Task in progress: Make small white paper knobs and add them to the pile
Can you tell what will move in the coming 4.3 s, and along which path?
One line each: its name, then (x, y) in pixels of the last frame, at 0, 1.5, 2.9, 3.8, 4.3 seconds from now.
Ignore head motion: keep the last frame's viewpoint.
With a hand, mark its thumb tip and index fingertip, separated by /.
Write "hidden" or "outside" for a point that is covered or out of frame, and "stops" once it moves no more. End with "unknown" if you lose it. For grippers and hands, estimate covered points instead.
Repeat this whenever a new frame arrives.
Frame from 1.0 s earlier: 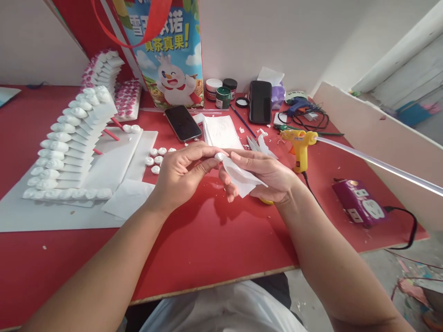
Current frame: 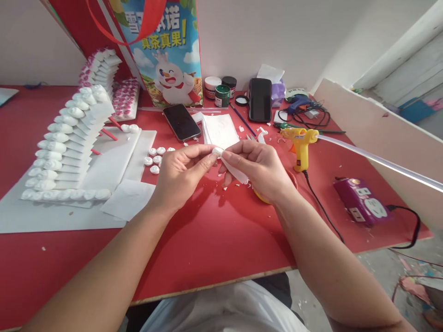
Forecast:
left hand: (220, 154)/(222, 150) (219, 152)/(222, 150) (214, 153)/(212, 158) (219, 156)/(220, 159) (220, 155)/(220, 151)
right hand: (219, 152)/(228, 159) (231, 137)/(228, 155) (227, 157)/(218, 157) (215, 159)/(216, 169) (220, 157)/(222, 172)

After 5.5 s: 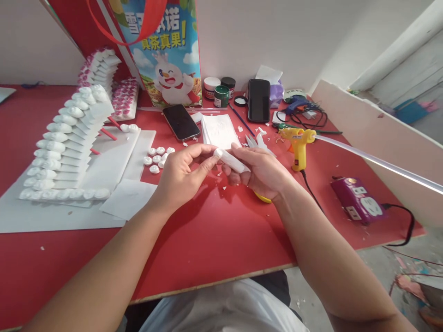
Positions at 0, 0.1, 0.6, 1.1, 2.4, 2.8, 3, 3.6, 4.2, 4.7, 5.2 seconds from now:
white tissue paper knob: (226, 158) (225, 157) (219, 152) (219, 148) (222, 151) (220, 152) (220, 151) (219, 152) (219, 149) (217, 146) (220, 153)
left hand: (225, 156)/(227, 155) (225, 156)/(225, 154) (223, 155)/(224, 151) (221, 155)/(223, 148) (223, 156)/(229, 147) (223, 155)/(229, 151) (223, 153)/(226, 153) (223, 151)/(224, 152) (223, 151)/(222, 149) (217, 151)/(223, 144) (221, 157)/(223, 149)
right hand: (230, 138)/(226, 163) (228, 142)/(226, 161) (222, 153)/(224, 160) (222, 152)/(222, 162) (223, 154)/(223, 160) (219, 153)/(228, 167) (220, 149)/(227, 165) (225, 149)/(220, 158) (222, 153)/(226, 164) stops

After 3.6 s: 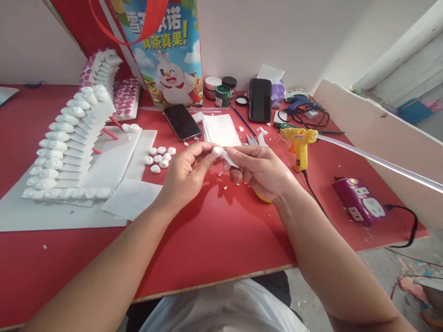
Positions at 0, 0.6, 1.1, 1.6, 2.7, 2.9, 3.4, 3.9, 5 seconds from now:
right hand: (226, 149)/(221, 158) (222, 153)/(227, 164) (222, 150)/(223, 161) (223, 152)/(227, 164) (227, 145)/(225, 159) (223, 152)/(222, 158) (223, 152)/(225, 163) (227, 153)/(223, 162) (224, 160)/(224, 170)

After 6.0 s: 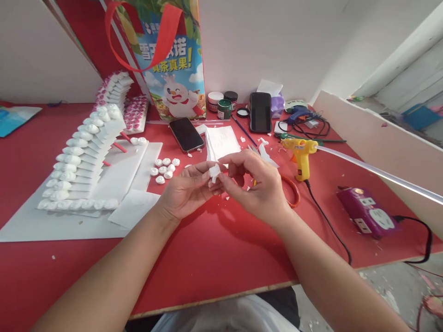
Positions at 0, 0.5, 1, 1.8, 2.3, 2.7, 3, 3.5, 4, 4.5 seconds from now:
white tissue paper knob: (215, 172) (219, 171) (215, 167) (220, 171) (219, 170) (220, 169) (219, 169) (205, 164) (208, 170) (217, 169)
left hand: (217, 173)/(222, 170) (221, 174)/(224, 167) (217, 168)/(220, 164) (223, 172)/(231, 168) (225, 172)/(231, 166) (227, 171)/(228, 167) (223, 171)/(227, 167) (210, 166)/(211, 165) (211, 172)/(213, 172) (219, 170)/(220, 167)
right hand: (225, 175)/(221, 170) (228, 171)/(224, 171) (238, 148)/(236, 165) (224, 173)/(232, 176) (223, 171)/(230, 175) (229, 174)/(232, 179) (227, 173)/(228, 175) (258, 153)/(251, 152) (290, 186)/(303, 202) (291, 162)/(299, 166)

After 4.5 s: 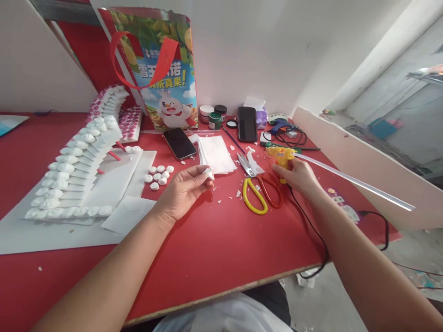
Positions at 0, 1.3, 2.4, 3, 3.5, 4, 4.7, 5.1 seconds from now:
white tissue paper knob: (209, 173) (206, 168) (202, 167) (205, 167) (206, 168) stops
yellow hot glue gun: (282, 158) (239, 175) (245, 173) (282, 159) (289, 167) stops
left hand: (211, 174)/(212, 171) (209, 168)/(207, 163) (205, 167)/(204, 163) (208, 168)/(207, 164) (209, 170)/(208, 164) (208, 168)/(207, 164) (209, 168)/(210, 163) (211, 169)/(212, 164)
right hand: (274, 166)/(282, 170) (230, 181)/(239, 193) (234, 179)/(243, 193) (268, 167)/(274, 177) (278, 169)/(295, 183) (290, 195)/(301, 183) (211, 168)/(214, 167) (211, 167)/(215, 168)

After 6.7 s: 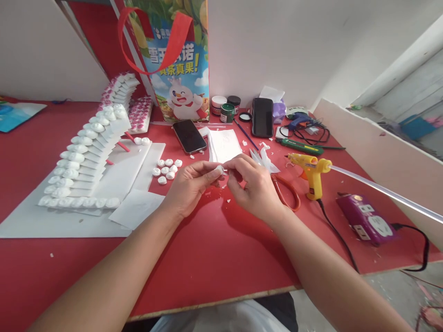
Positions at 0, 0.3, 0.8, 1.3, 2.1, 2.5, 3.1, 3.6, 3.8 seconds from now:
white tissue paper knob: (221, 170) (220, 169) (215, 167) (210, 162) (214, 162) (212, 164) (221, 170) stops
left hand: (225, 170)/(223, 167) (225, 170)/(223, 168) (223, 169)/(219, 165) (213, 165)/(216, 157) (215, 162)/(220, 155) (212, 159)/(216, 165) (223, 167)/(229, 163) (226, 169)/(230, 173) (228, 170)/(229, 176)
right hand: (233, 174)/(224, 175) (232, 176)/(222, 175) (228, 180)/(216, 174) (222, 183)/(209, 164) (227, 180)/(210, 167) (227, 179)/(209, 171) (227, 171)/(224, 174) stops

